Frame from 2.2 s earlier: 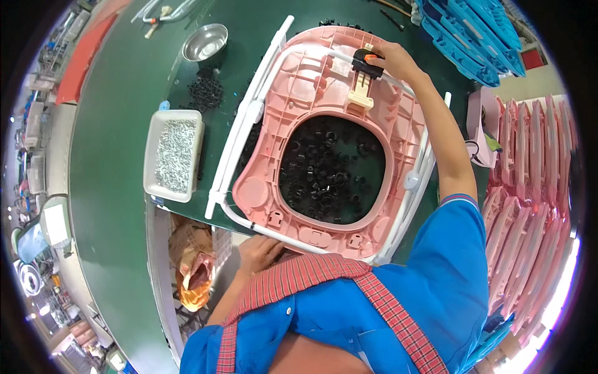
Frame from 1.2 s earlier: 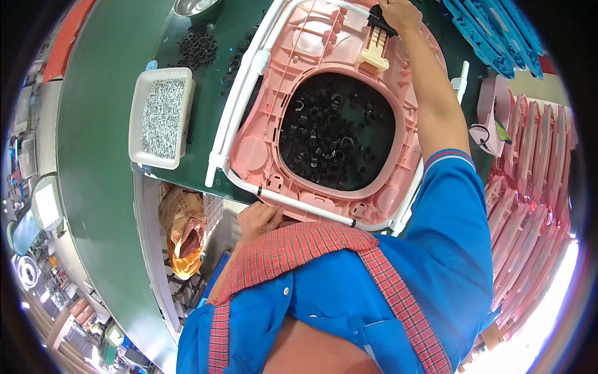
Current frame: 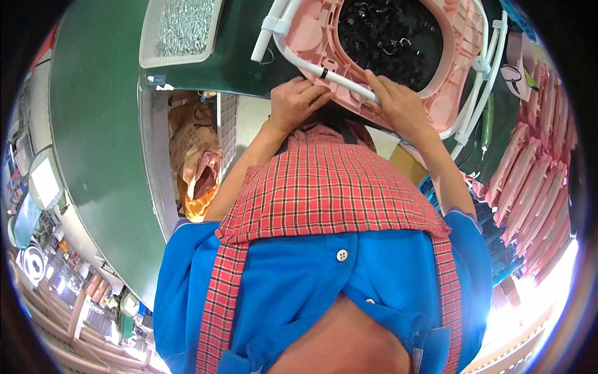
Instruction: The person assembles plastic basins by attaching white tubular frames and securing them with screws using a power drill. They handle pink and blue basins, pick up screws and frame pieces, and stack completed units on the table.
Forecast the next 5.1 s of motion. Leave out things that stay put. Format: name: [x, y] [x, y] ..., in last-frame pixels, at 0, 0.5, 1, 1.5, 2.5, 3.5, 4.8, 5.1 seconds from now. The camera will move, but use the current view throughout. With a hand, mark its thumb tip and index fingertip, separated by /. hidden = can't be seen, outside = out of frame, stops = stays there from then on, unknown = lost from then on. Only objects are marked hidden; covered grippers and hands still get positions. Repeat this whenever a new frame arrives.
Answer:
pink plastic basin seat: [388, 39] [402, 13] [404, 16] [404, 14] [396, 11] [405, 28] [450, 41] [455, 27]
white tubular frame: [378, 54] [399, 17] [400, 23] [398, 20] [388, 17] [399, 37] [446, 45] [453, 27]
left hand: [331, 95]/[324, 91] [352, 113]/[358, 113] [354, 116]/[356, 112] [358, 115]/[352, 113] [363, 102]/[363, 101] [334, 125]/[325, 111] [445, 47]/outside [460, 50]/[465, 29]
right hand: [369, 102]/[368, 70] [366, 108]/[372, 95] [360, 112]/[373, 106] [362, 109]/[374, 102] [364, 112]/[368, 95] [355, 120]/[367, 110] [481, 46]/[486, 33] [476, 47]/[476, 33]

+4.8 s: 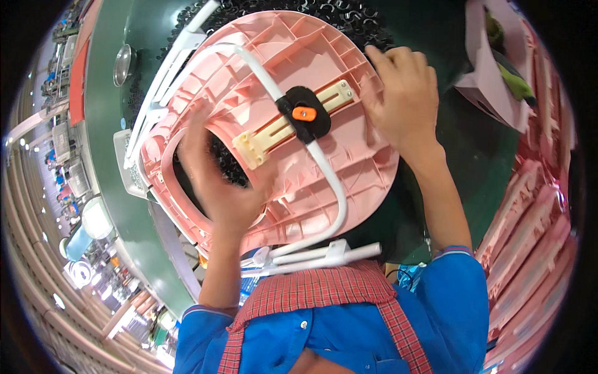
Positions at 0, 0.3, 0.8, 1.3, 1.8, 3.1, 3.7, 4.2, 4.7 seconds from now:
pink plastic basin seat: [276, 131] [284, 97] [291, 95] [301, 87] [308, 88] [304, 98] [263, 142] [227, 142] [216, 137]
white tubular frame: [257, 150] [260, 113] [255, 118] [266, 109] [271, 109] [273, 113] [241, 154] [233, 153] [219, 146]
left hand: [252, 156]/[193, 117] [324, 118]/[312, 81] [308, 125]/[304, 94] [322, 124]/[309, 95] [315, 128]/[304, 97] [318, 122]/[301, 81] [153, 210]/[136, 207] [198, 214]/[198, 212] [200, 226]/[197, 221]
right hand: [372, 80]/[375, 47] [370, 86]/[366, 56] [371, 80]/[361, 66] [371, 80]/[362, 63] [372, 80]/[363, 61] [365, 74]/[354, 55] [384, 109]/[382, 80] outside outside

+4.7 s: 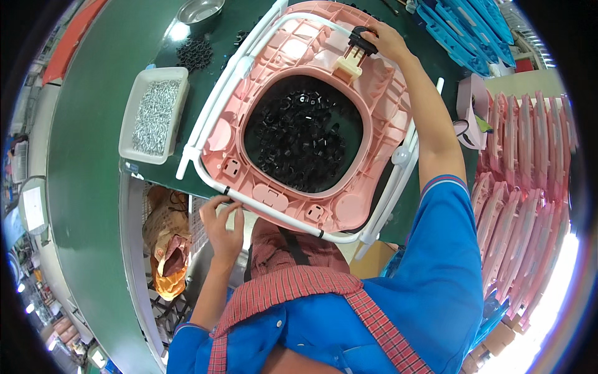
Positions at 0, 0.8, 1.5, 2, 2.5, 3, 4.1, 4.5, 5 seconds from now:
pink plastic basin seat: [308, 117] [315, 114] [308, 120] [305, 130] [304, 136] [309, 123] stops
white tubular frame: [306, 126] [313, 130] [304, 134] [294, 145] [293, 152] [303, 132] [302, 139] stops
black plastic clip: hidden hidden hidden hidden hidden hidden hidden [296, 103] [222, 146]
black plastic clip: hidden hidden hidden hidden hidden hidden hidden [348, 140] [359, 150]
left hand: [244, 211]/[240, 205] [251, 229]/[254, 213] [252, 226]/[257, 213] [253, 212]/[261, 202] [262, 209]/[262, 203] [263, 208]/[262, 203] [252, 148]/[252, 140] [296, 105]/[292, 101] [221, 149]/[222, 149]
right hand: [363, 33]/[367, 29] [373, 20]/[377, 30] [369, 21]/[373, 25] [287, 201]/[286, 169] [287, 193]/[288, 177] [287, 192]/[291, 176] [325, 145]/[328, 132] [341, 140]/[348, 134] [348, 148]/[360, 136]

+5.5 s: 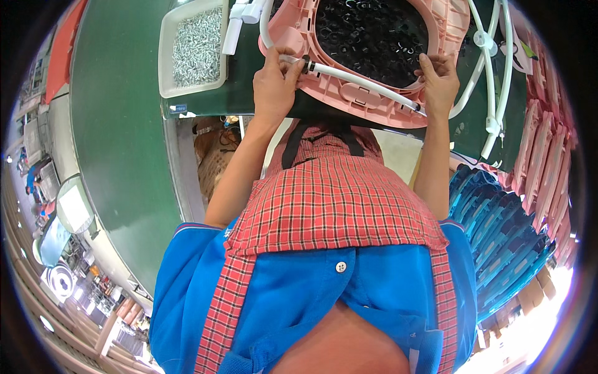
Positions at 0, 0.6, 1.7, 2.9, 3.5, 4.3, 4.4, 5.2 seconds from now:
green power drill: [500, 114] [500, 114] [500, 114] [500, 114] [500, 114] [525, 161] [528, 179] [506, 200]
black plastic clip: [425, 67] [422, 62] [418, 144] [431, 113] [425, 111] stops
small silver screws: hidden hidden hidden hidden [168, 62] [394, 118] [409, 122] [435, 138]
left hand: [304, 62]/[296, 56] [310, 339]/[371, 335] [411, 132]/[412, 119] [201, 63]/[194, 58] [158, 58]/[163, 56] [400, 114]/[405, 114] [413, 119]/[417, 120] [434, 133]/[444, 140]
right hand: [421, 54]/[425, 56] [413, 53]/[415, 53] [398, 139]/[417, 114] [421, 115]/[426, 115] [418, 115]/[421, 115] [530, 150]/[525, 143] [541, 173]/[536, 166] [510, 212]/[521, 172]

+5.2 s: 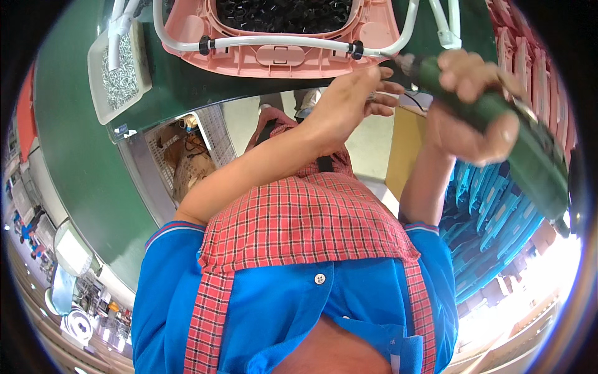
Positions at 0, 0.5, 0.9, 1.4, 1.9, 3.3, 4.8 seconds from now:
green power drill: [495, 122] [448, 39] [439, 20] [454, 36] [463, 77] outside outside
small silver screws: [378, 73] [356, 78] [342, 70] [353, 54] [358, 96] [243, 74] [226, 52]
left hand: [373, 67]/[394, 74] [357, 70]/[372, 76] [358, 65]/[362, 66] [345, 50]/[354, 51] [362, 83]/[373, 85] [236, 66]/[260, 55] [211, 51]/[227, 47]
right hand: [507, 141]/[506, 74] [427, 28]/[415, 8] [401, 13]/outside [487, 81]/[451, 8] [456, 86]/[444, 30] outside outside

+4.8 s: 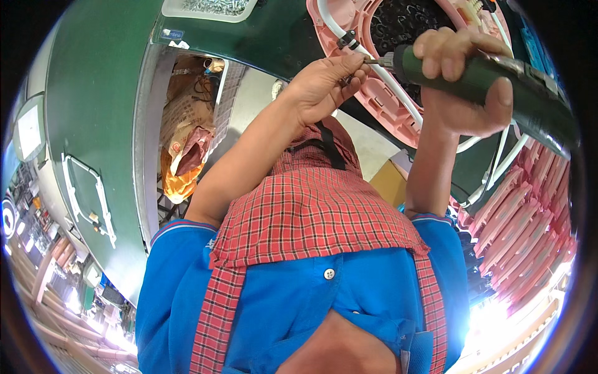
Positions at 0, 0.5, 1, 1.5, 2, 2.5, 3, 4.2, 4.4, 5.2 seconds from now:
pink plastic basin seat: [402, 51] [402, 51] [402, 51] [402, 51] [453, 59] [506, 52] hidden hidden hidden hidden
white tubular frame: [397, 79] [397, 79] [397, 79] [397, 79] [432, 45] [463, 21] hidden hidden hidden hidden
green power drill: [491, 86] [479, 77] [486, 64] [517, 229] [486, 162] stops
black plastic clip: [346, 40] [358, 48] [367, 55] [366, 62] [336, 55] [297, 41] hidden hidden hidden hidden
black plastic clip: [457, 153] [457, 153] [457, 153] [457, 153] [443, 155] [466, 184] [508, 52] hidden hidden hidden
left hand: [354, 51]/[365, 60] [345, 64]/[341, 56] [361, 65]/[357, 55] outside outside unknown
right hand: [510, 113]/[483, 42] [475, 70]/[445, 19] [452, 37]/[411, 36] [521, 216]/[515, 211] [489, 114]/[506, 119] [497, 125]/[518, 132] unknown

